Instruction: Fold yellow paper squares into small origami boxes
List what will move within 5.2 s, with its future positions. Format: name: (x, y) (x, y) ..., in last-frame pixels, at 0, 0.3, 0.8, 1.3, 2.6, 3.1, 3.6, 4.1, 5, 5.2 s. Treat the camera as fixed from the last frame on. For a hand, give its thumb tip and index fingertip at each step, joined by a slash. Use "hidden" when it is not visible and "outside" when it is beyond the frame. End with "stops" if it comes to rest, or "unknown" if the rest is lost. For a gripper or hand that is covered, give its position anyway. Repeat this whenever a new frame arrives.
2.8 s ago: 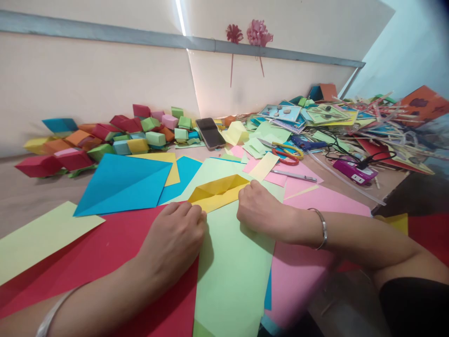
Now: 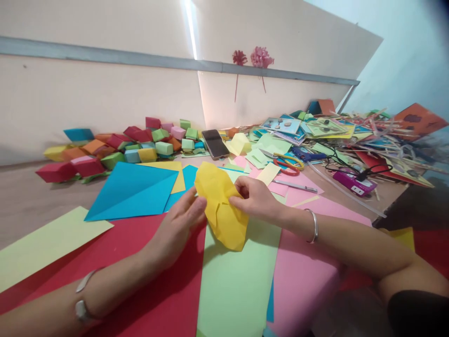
yellow origami paper box: (222, 207) (218, 230) (218, 242) (216, 247) (222, 238) (229, 233) (236, 242) (224, 250) (237, 260) (234, 255)
left hand: (209, 199)/(218, 189) (224, 215)/(220, 201) (223, 216)/(220, 208) (223, 218)/(223, 214) (222, 215)/(218, 212) (220, 209)/(218, 207) (220, 211)/(218, 216) (217, 212)/(216, 214) (221, 214)/(219, 219) (219, 207)/(219, 214)
right hand: (232, 200)/(241, 197) (223, 213)/(235, 208) (230, 217)/(230, 218) (229, 220)/(233, 211) (229, 213)/(223, 209) (225, 208)/(223, 207) (225, 208)/(219, 214) (221, 216)/(216, 218) (226, 220)/(238, 218) (224, 226)/(232, 216)

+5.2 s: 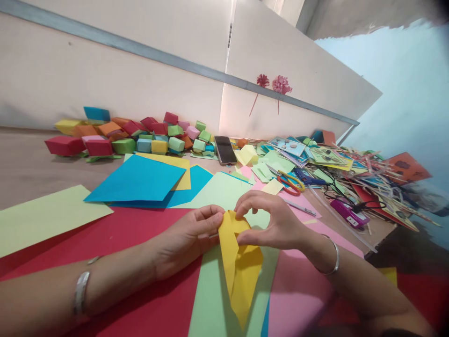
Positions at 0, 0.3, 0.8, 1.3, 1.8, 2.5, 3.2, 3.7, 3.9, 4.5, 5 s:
yellow origami paper box: (240, 264) (238, 266) (236, 270) (224, 280) (226, 283) (215, 259) (213, 272) (218, 277) (219, 277) (219, 281) (220, 281)
left hand: (231, 213)/(227, 220) (231, 213)/(228, 221) (231, 217)/(225, 224) (239, 225)/(232, 236) (242, 224)/(233, 238) (235, 267)/(228, 256) (234, 234)/(234, 234) (227, 232)/(229, 238) (224, 232)/(225, 238) stops
right hand: (234, 233)/(241, 224) (240, 216)/(238, 219) (237, 219)/(244, 228) (239, 238)/(255, 245) (238, 244)/(260, 246) (221, 248)/(240, 249) (233, 237)/(239, 246) (240, 237)/(243, 248) (239, 237)/(243, 248) (238, 239)/(243, 251) (237, 240)/(242, 251)

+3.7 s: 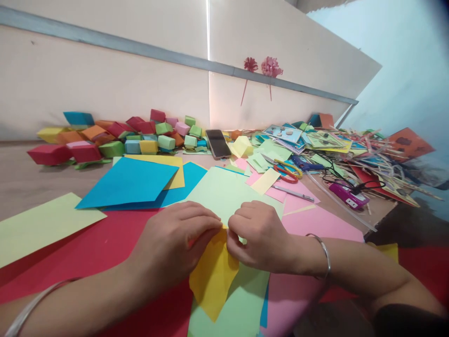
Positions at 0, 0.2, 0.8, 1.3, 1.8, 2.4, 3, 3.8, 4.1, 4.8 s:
yellow origami paper box: (214, 270) (215, 269) (215, 273) (216, 274) (216, 275) (217, 284) (228, 279) (220, 288) (224, 287) (231, 281)
left hand: (220, 225)/(223, 231) (217, 226)/(220, 232) (214, 223)/(219, 232) (214, 224)/(216, 232) (211, 228)/(219, 219) (195, 240)/(226, 204) (225, 212)/(247, 238) (227, 222)/(247, 248) (228, 221)/(252, 253) (228, 221)/(249, 242)
right hand: (234, 229)/(238, 239) (233, 229)/(238, 239) (232, 232)/(239, 243) (232, 232)/(238, 242) (225, 229)/(230, 235) (228, 230)/(232, 243) (232, 229)/(233, 235) (221, 240)/(231, 238) (229, 233)/(233, 239) (223, 231)/(224, 223)

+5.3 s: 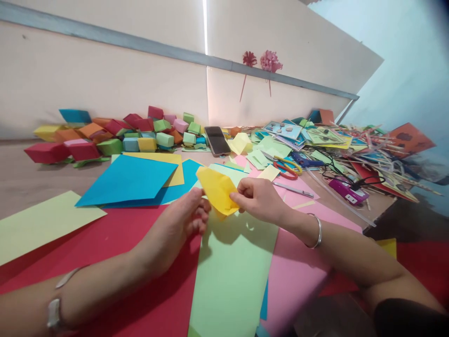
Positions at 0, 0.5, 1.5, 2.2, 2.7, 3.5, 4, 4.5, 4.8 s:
yellow origami paper box: (218, 191) (216, 200) (214, 227) (226, 203) (226, 207) (229, 216) (231, 220) (231, 230) (231, 232)
left hand: (207, 187)/(215, 194) (219, 215)/(220, 192) (214, 216)/(220, 210) (221, 210)/(222, 206) (216, 196)/(217, 196) (223, 205)/(233, 212) (225, 212)/(235, 215) (224, 210)/(241, 220) (223, 216)/(244, 223)
right hand: (232, 195)/(241, 201) (230, 204)/(232, 199) (218, 220)/(219, 214) (232, 202)/(224, 199) (226, 201)/(221, 201) (227, 205)/(217, 206) (232, 206)/(227, 210) (235, 213)/(220, 219) (235, 218)/(220, 216)

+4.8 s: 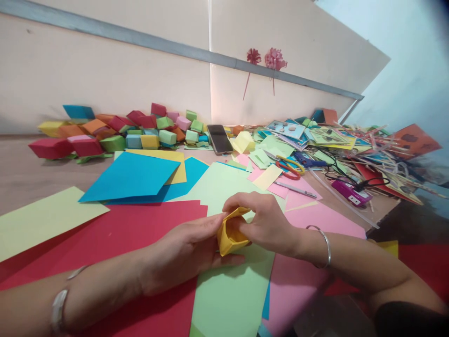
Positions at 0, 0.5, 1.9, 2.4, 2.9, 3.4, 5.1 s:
yellow origami paper box: (234, 231) (234, 228) (229, 217) (229, 227) (234, 235) (226, 244) (218, 244)
left hand: (226, 215)/(247, 222) (230, 214)/(246, 222) (222, 200)/(238, 207) (226, 206)/(240, 208) (235, 223)/(246, 218) (218, 235)/(219, 241) (210, 246)/(220, 236)
right hand: (238, 217)/(223, 215) (237, 214)/(230, 207) (246, 207)/(232, 212) (230, 218)/(232, 215) (237, 212)/(240, 222) (223, 222)/(231, 231) (226, 225)/(231, 239)

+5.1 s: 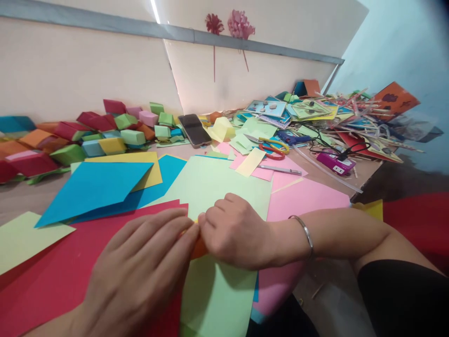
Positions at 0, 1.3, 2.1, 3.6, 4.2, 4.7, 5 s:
yellow origami paper box: (199, 241) (212, 230) (192, 192) (166, 160) (169, 159) (166, 150) (159, 166)
left hand: (189, 245)/(198, 233) (208, 209)/(224, 240) (185, 191)/(210, 201) (226, 305)/(247, 247) (227, 304)/(247, 247) (161, 170)/(166, 167) (149, 166)/(165, 157)
right hand: (206, 221)/(214, 232) (216, 212)/(203, 222) (202, 194)/(203, 197) (174, 162)/(170, 155) (180, 161)/(171, 161) (169, 157)/(169, 157) (156, 174)/(160, 171)

